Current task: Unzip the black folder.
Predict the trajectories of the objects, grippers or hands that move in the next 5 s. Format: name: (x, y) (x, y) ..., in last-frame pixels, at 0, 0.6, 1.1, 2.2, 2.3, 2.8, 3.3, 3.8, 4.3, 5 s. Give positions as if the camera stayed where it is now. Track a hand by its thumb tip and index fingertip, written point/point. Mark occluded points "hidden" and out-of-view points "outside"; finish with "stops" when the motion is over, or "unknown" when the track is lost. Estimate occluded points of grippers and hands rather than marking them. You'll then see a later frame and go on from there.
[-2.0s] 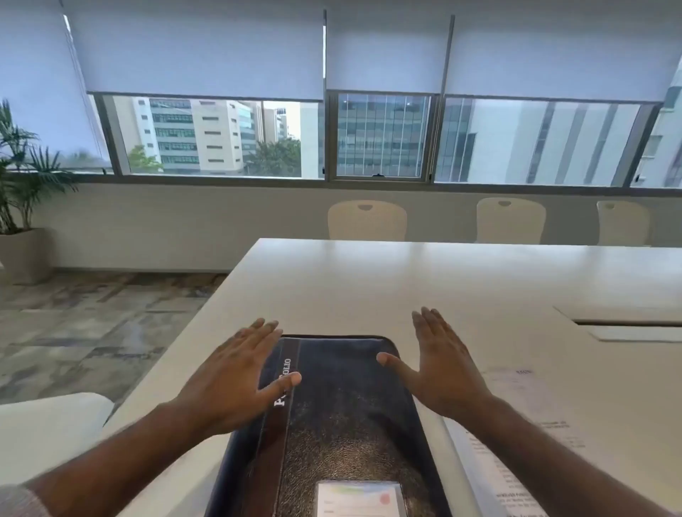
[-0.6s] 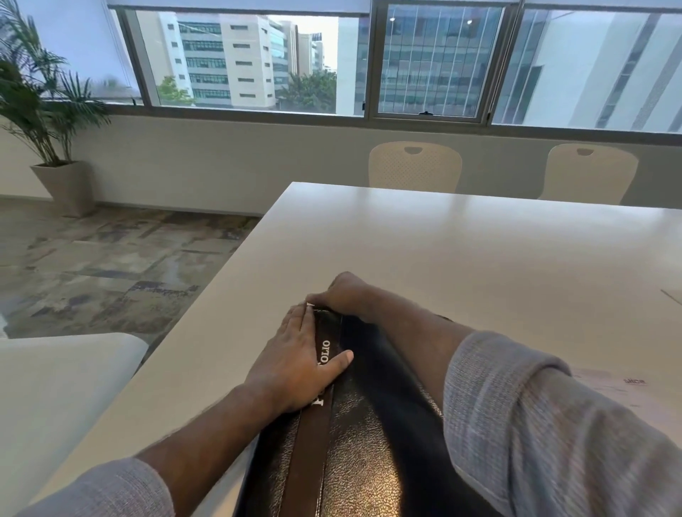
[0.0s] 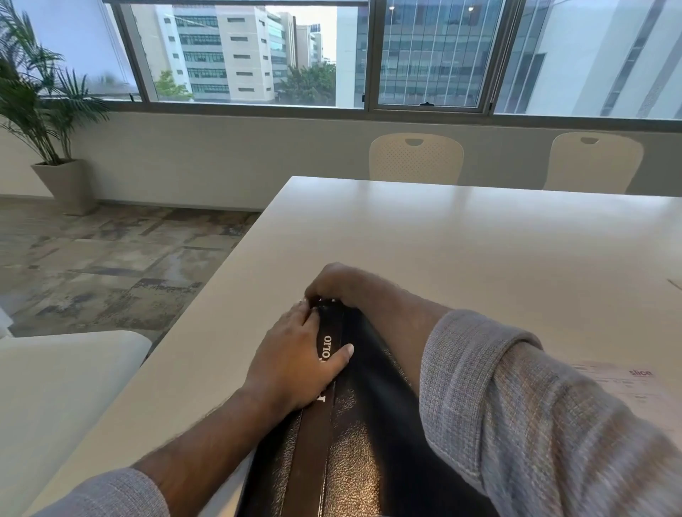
black zippered portfolio folder: (357, 426) (355, 424) (360, 420) (373, 418) (373, 417) (383, 421) (383, 420) (385, 421) (385, 418) (391, 434)
left hand: (352, 341)/(326, 298) (345, 341)/(324, 298) (338, 331)/(322, 299) (313, 291)/(311, 306) (312, 291)/(310, 307) (315, 293)/(310, 308) (316, 294)/(309, 308) (315, 293)/(308, 307) (314, 294)/(307, 306) (349, 324)/(341, 302)
right hand: (308, 299)/(318, 301) (303, 296)/(310, 302) (316, 291)/(318, 293) (360, 289)/(357, 291) (372, 293)/(369, 294) (452, 310)/(461, 303) (473, 332)/(482, 334) (474, 343)/(469, 343) (497, 368)/(490, 374) (512, 405)/(505, 416)

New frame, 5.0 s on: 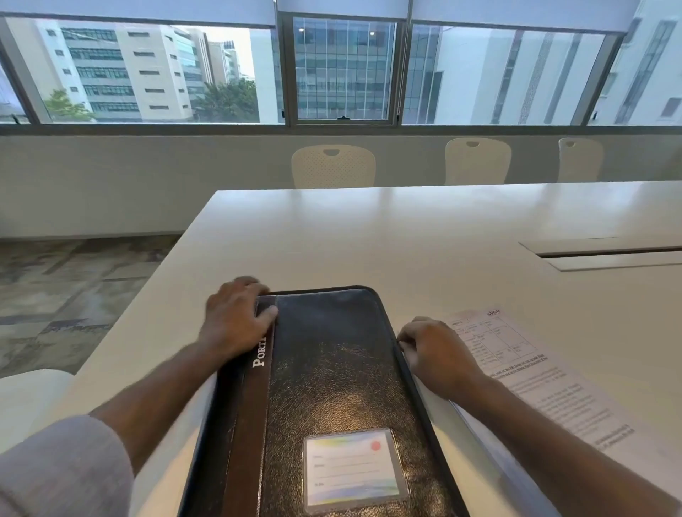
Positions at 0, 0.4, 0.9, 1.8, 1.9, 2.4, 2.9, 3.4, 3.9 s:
black zippered portfolio folder: (318, 382) (314, 389) (316, 397) (317, 404) (317, 405) (319, 416) (315, 419) (313, 435) (316, 428)
left hand: (276, 304)/(268, 289) (359, 380)/(343, 328) (359, 378)/(342, 328) (359, 378)/(341, 328) (360, 376)/(341, 328) (360, 378)/(338, 328) (342, 400)/(323, 349) outside/(278, 465) outside/(280, 458)
right hand: (403, 339)/(400, 349) (403, 346)/(402, 355) (421, 391)/(416, 396) (467, 508)/outside outside outside outside outside outside

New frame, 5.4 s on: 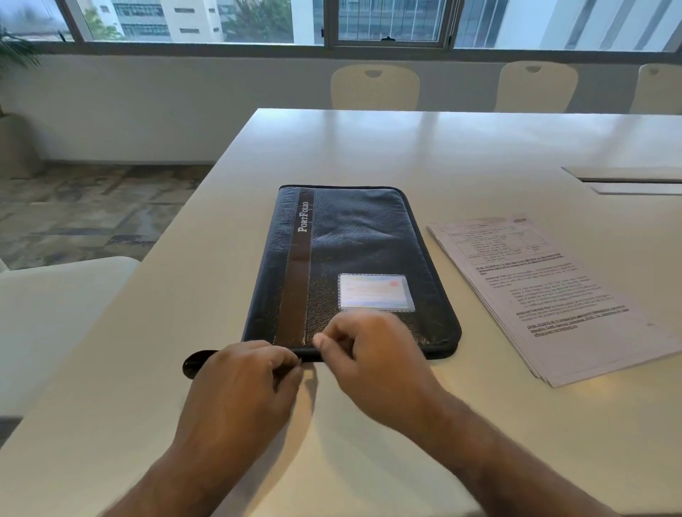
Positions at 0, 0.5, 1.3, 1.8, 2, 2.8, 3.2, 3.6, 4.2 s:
left hand: (302, 376)/(302, 376) (273, 374)/(258, 396) (231, 374)/(234, 348) (219, 355)/(232, 357) (214, 350)/(218, 337) (229, 375)/(229, 359) (244, 365)/(230, 363) (257, 364)/(233, 384) (247, 366)/(243, 376)
right hand: (316, 332)/(320, 346) (320, 332)/(326, 284) (305, 338)/(289, 313) (249, 355)/(234, 349) (251, 357)/(246, 362) (225, 345)/(224, 338) (215, 357)/(231, 345) (206, 348)/(242, 340) (214, 335)/(225, 340)

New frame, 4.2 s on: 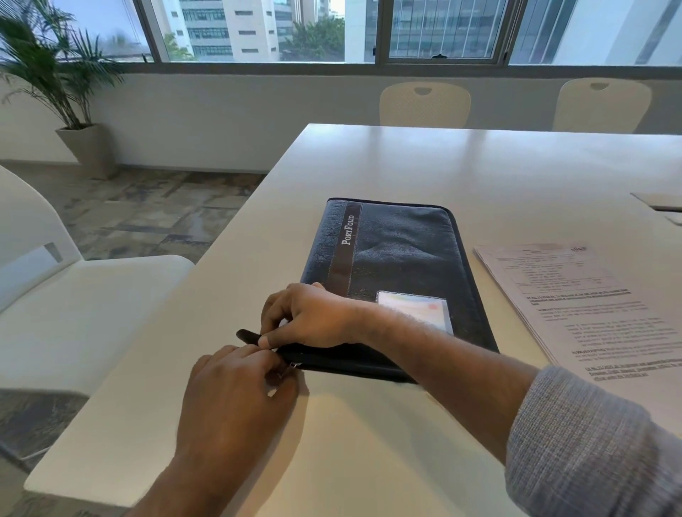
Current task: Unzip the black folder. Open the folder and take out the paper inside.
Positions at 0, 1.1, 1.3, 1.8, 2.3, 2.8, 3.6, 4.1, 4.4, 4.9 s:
black zippered portfolio folder: (388, 277) (390, 276) (391, 275) (393, 277) (399, 263) (354, 276) (304, 274) (302, 279) (301, 279) (299, 270)
transparent plastic sleeve: hidden hidden hidden hidden hidden (349, 203) (258, 233) (260, 260) (267, 261) (303, 235)
left hand: (285, 375)/(282, 385) (268, 364)/(252, 352) (328, 358)/(307, 310) (468, 389)/(432, 294) (479, 324)/(438, 274) (323, 195)/(312, 128) (299, 305)/(276, 265) (286, 291)/(258, 271) (228, 285)/(244, 256) (354, 261)/(414, 229)
right hand: (257, 341)/(268, 347) (277, 318)/(276, 326) (331, 284)/(321, 289) (461, 299)/(480, 312) (478, 254)/(476, 258) (349, 253)/(340, 227) (331, 331)/(337, 282) (343, 337)/(349, 286) (351, 338)/(356, 287) (439, 281)/(445, 255)

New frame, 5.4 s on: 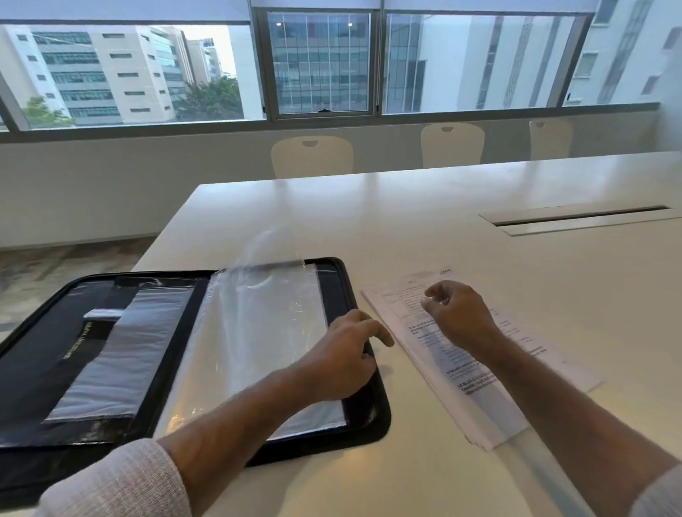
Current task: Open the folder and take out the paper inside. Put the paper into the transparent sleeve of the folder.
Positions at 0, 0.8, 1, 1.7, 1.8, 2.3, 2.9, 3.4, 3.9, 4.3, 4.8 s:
printed white paper sheets: (464, 346) (466, 341) (461, 337) (415, 283) (402, 279) (341, 238) (314, 235) (299, 223) (320, 200) (317, 202) (320, 191)
transparent plastic sleeve: (261, 336) (261, 336) (261, 336) (261, 336) (261, 336) (261, 336) (261, 336) (261, 336) (263, 351) (266, 347) (264, 342)
left hand: (367, 358)/(397, 346) (413, 304)/(406, 297) (420, 310)/(413, 310) (370, 276)/(373, 265) (356, 268)/(360, 257) (311, 209)/(331, 205) (282, 196)/(301, 209) (284, 226)/(296, 239) (254, 280)/(250, 275) (250, 278)/(250, 279) (245, 275)/(245, 275)
right hand: (421, 299)/(425, 293) (454, 306)/(491, 297) (445, 308)/(487, 298) (442, 275)/(437, 270) (430, 266)/(440, 238) (337, 215)/(339, 217) (322, 205)/(319, 207) (307, 216)/(310, 214) (326, 204)/(327, 197) (328, 201)/(329, 197) (331, 197)/(331, 192)

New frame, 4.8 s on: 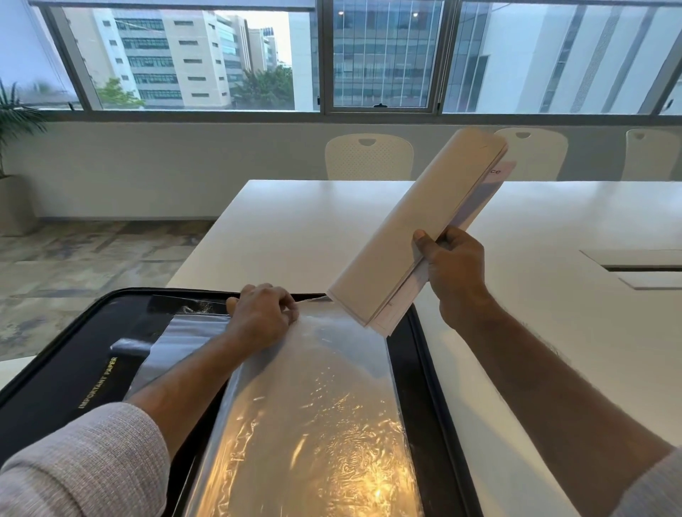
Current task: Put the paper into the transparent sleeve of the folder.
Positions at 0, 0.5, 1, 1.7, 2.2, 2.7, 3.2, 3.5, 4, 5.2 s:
printed white paper sheets: (422, 232) (435, 226) (429, 190) (354, 212) (334, 248) (314, 253) (317, 262) (324, 292) stops
left hand: (295, 307)/(295, 307) (297, 299)/(297, 299) (298, 304)/(299, 308) (290, 300)/(287, 294) (307, 278)/(300, 271) (323, 242)/(308, 232) (301, 262)/(304, 241) (305, 289)/(298, 279) (306, 286)/(295, 299) (306, 292)/(294, 311)
right hand: (418, 230)/(421, 223) (428, 228)/(429, 225) (408, 199)/(415, 216) (349, 218)/(351, 217) (330, 243)/(342, 247) (311, 254)/(318, 223) (333, 307)/(332, 297) (351, 304)/(344, 306) (364, 315)/(360, 306) (366, 311)/(366, 303)

